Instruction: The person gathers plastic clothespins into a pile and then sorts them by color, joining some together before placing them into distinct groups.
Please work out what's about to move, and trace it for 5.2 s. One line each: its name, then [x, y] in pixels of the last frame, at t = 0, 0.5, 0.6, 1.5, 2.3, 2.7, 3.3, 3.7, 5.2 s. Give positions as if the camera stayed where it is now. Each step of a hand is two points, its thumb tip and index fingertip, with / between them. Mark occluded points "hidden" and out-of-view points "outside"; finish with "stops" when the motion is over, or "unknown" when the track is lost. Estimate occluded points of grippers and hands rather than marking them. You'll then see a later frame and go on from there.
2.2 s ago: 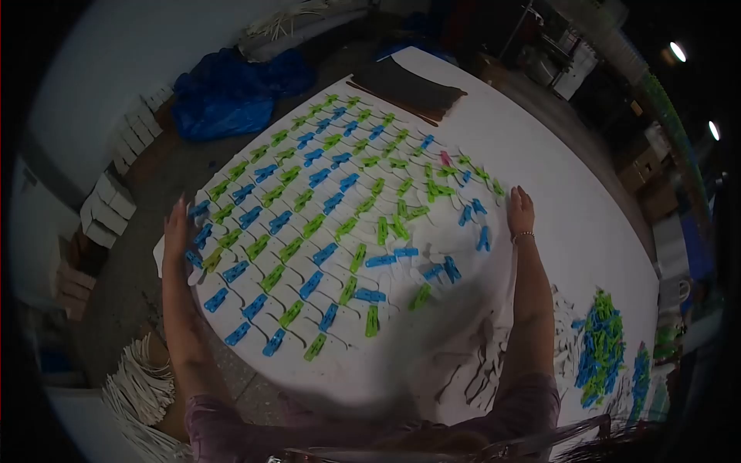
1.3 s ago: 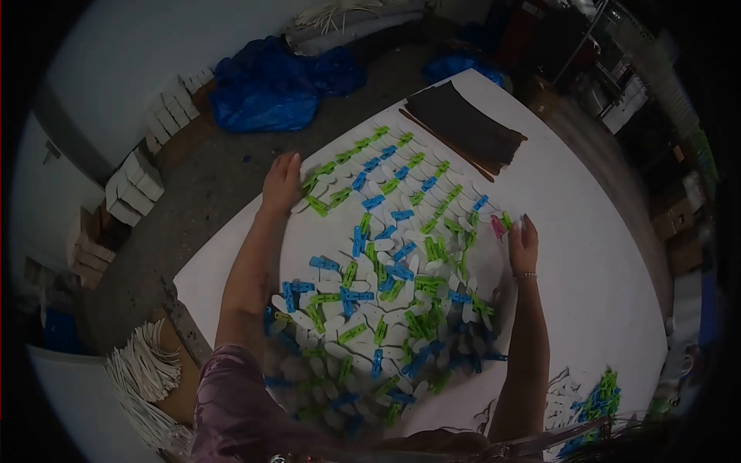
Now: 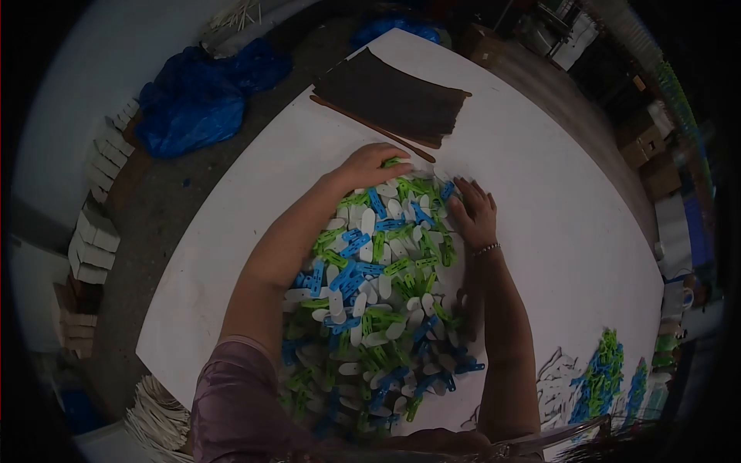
pile of green and blue clothespins on white strips: [376, 289] [310, 286] [301, 290] [338, 338] [369, 329] [370, 300] stops
left hand: [406, 168]/[406, 159] [402, 162]/[415, 159] [314, 139]/[346, 101] [193, 346]/[205, 300] [338, 462]/[326, 434] outside/[338, 453] outside/[363, 462] outside outside
right hand: [450, 201]/[459, 183] [502, 262]/[504, 241] [577, 324]/[587, 295] outside outside outside outside outside outside

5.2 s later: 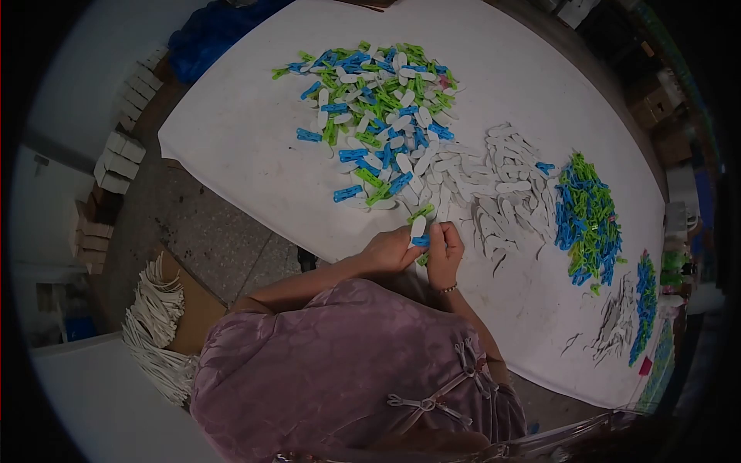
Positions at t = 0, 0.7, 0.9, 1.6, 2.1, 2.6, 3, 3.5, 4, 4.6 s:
small bunch of green and blue clothespins: [421, 237] [424, 226] [470, 213] hidden hidden hidden hidden hidden hidden hidden
pair of green and blue clothespins: hidden hidden hidden [384, 189] [382, 203] [385, 215] [403, 205] [532, 181] hidden hidden
bunch of white strips: hidden hidden hidden hidden hidden hidden [366, 207] [377, 235] [299, 175] [337, 161]
handful of green and blue clothespins: hidden hidden hidden hidden hidden hidden hidden hidden [370, 180] [419, 184]
left hand: [424, 249]/[420, 236] [398, 228]/[398, 214] [381, 222]/[379, 219] [391, 210]/[379, 184] [359, 213]/[353, 186] [373, 213]/[378, 194] [375, 211]/[373, 204] [386, 237]/[385, 238] [313, 166]/[317, 169] [351, 156]/[350, 147]
right hand: [432, 229]/[429, 233] [421, 218]/[430, 224] [478, 200]/[479, 211] [472, 183]/[477, 163] [398, 206]/[394, 195] [391, 218]/[390, 206] [405, 209]/[400, 203] [540, 189]/[534, 181] [370, 184]/[374, 151] [422, 174]/[419, 171]

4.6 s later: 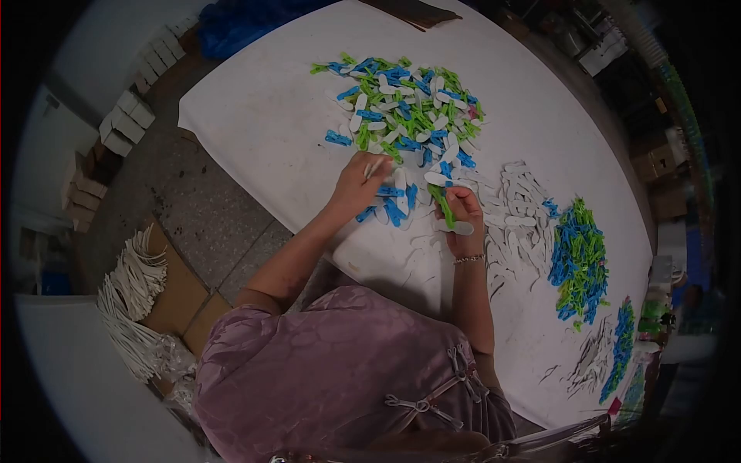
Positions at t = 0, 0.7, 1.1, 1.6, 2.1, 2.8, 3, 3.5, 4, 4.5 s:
bunch of white strips: [373, 168] [430, 171] [426, 155] [431, 205] [437, 279] hidden hidden hidden hidden hidden
handful of green and blue clothespins: [443, 205] [441, 219] [441, 218] [457, 208] [481, 210] [573, 219] hidden hidden hidden hidden
bunch of blue clothespins: [390, 203] [390, 203] [390, 203] [390, 203] [390, 203] [390, 203] [391, 207] [395, 201] [430, 201] [452, 209]
left hand: [388, 167]/[386, 157] [440, 180]/[430, 175] [429, 159]/[428, 160] [437, 213]/[446, 189] [435, 286]/[443, 275] [378, 173]/[371, 169] [379, 202]/[367, 191] [387, 188]/[382, 181] [419, 171]/[421, 158] [436, 197]/[438, 202]
right hand: [448, 196]/[445, 193] [445, 207]/[441, 204] [450, 198]/[441, 196] [454, 195]/[452, 194] [486, 201]/[487, 203] [562, 217]/[575, 213] [417, 232]/[430, 191] [398, 224]/[403, 189] [435, 209]/[434, 192] [460, 203]/[465, 191]

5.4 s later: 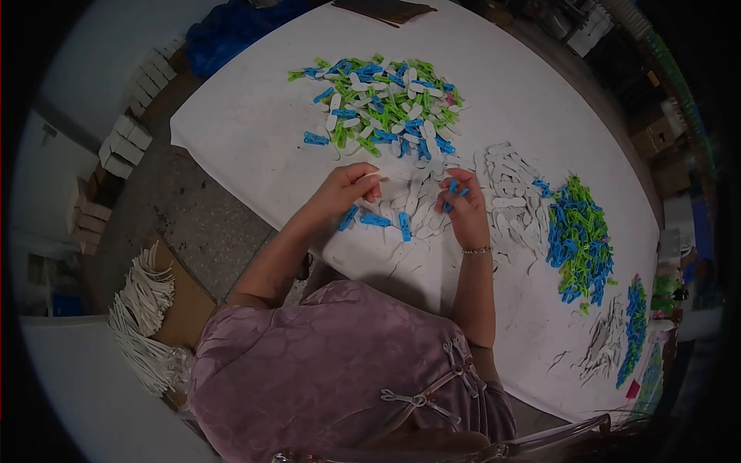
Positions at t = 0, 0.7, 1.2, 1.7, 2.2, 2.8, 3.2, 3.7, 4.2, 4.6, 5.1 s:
bunch of blue clothespins: [454, 192] [428, 207] [401, 211] [385, 209] [345, 225] [477, 201] hidden hidden hidden hidden hidden
bunch of white strips: [375, 177] [359, 207] [331, 188] [290, 174] [283, 170] [391, 207] [407, 186] hidden hidden hidden hidden
bunch of green clothespins: hidden hidden hidden hidden hidden hidden hidden hidden hidden [383, 122] [419, 149]
left hand: [379, 181]/[380, 184] [357, 197]/[358, 198] [347, 186]/[356, 191] [303, 160]/[308, 168] [292, 153]/[298, 163] [404, 209]/[390, 208] [411, 200]/[410, 175] [372, 154]/[368, 138] [363, 150]/[359, 134] [357, 151]/[353, 126] [362, 144]/[353, 119]
right hand: [452, 185]/[453, 173] [425, 192]/[431, 195] [382, 195]/[376, 202] [362, 206]/[369, 199] [339, 232]/[345, 223] [478, 196]/[477, 194] [575, 198]/[595, 196] [386, 128]/[384, 105] [369, 120]/[383, 101] [375, 136]/[385, 121] [415, 121]/[411, 127]

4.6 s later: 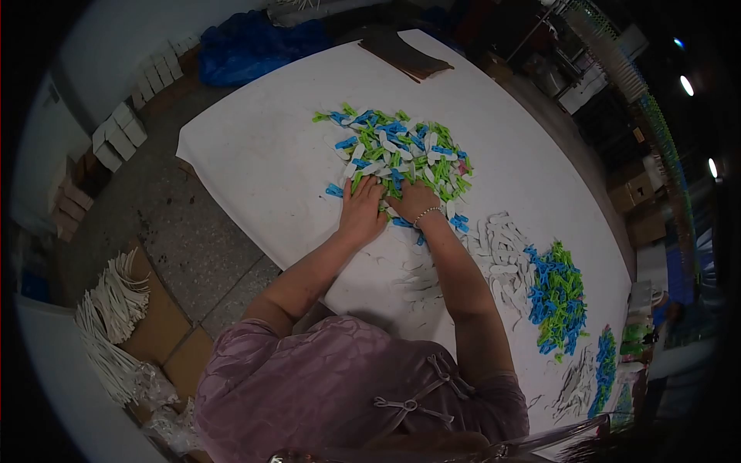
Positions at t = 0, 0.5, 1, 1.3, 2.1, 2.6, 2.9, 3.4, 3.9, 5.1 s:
bunch of green clothespins: [405, 185] [445, 224] [454, 276] [463, 277] [470, 282] [459, 285] [457, 292] [457, 289] [464, 287] [445, 283]
green clothespin: hidden hidden [413, 204] [423, 229] [445, 271] [466, 230] [581, 263] hidden hidden hidden
bunch of white strips: hidden hidden hidden hidden hidden hidden hidden [449, 232] [468, 287] [439, 241]
left hand: [380, 212]/[381, 187] [390, 208]/[387, 183] [414, 186]/[415, 194] [433, 238]/[431, 233] [457, 282]/[450, 282] [468, 242]/[462, 230] [576, 272]/[581, 237] [467, 228]/[463, 240] [467, 292]/[474, 280] [444, 233]/[443, 233]
right hand: [397, 199]/[406, 184] [445, 198]/[441, 202] [457, 257]/[444, 260] [476, 259]/[463, 256] [486, 267]/[475, 266] [468, 262]/[458, 260] [464, 269]/[452, 270] [459, 267]/[449, 274] [471, 263]/[464, 267] [446, 269]/[436, 266]

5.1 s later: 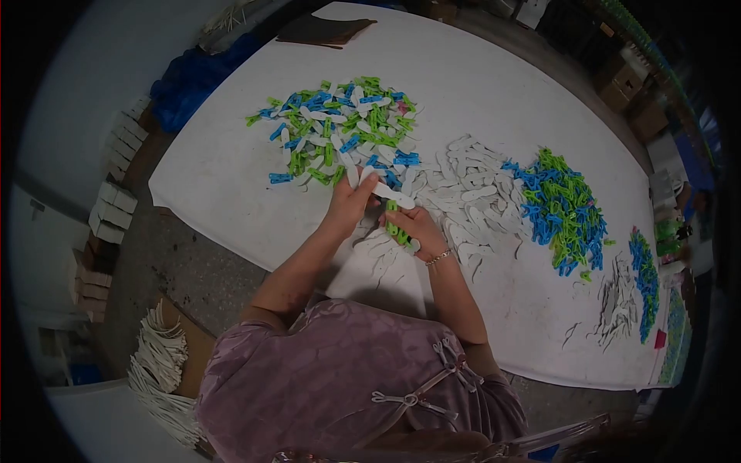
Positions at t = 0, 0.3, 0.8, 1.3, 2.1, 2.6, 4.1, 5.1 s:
bunch of green clothespins: [397, 227] [432, 212] [521, 177] hidden hidden hidden hidden hidden
bunch of white strips: [373, 185] [350, 189] [404, 251] hidden hidden hidden hidden hidden
blue clothespin: [406, 159] [406, 159] [406, 159] [402, 160] [380, 193] hidden hidden hidden
bunch of white strips: hidden hidden hidden hidden [363, 172] [319, 157] [303, 147] [326, 154]
left hand: [373, 176]/[376, 176] [367, 178]/[369, 177] [406, 260]/[403, 253] [374, 191]/[371, 188] [370, 162]/[368, 170] [317, 136]/[314, 133] [294, 130]/[302, 133] [327, 135]/[335, 137]
right hand: [390, 212]/[382, 212] [441, 186]/[429, 194] [532, 166]/[527, 171] [411, 163]/[406, 146] [386, 209]/[379, 196] [479, 175]/[482, 163] [524, 164]/[529, 161] [383, 157]/[373, 151]

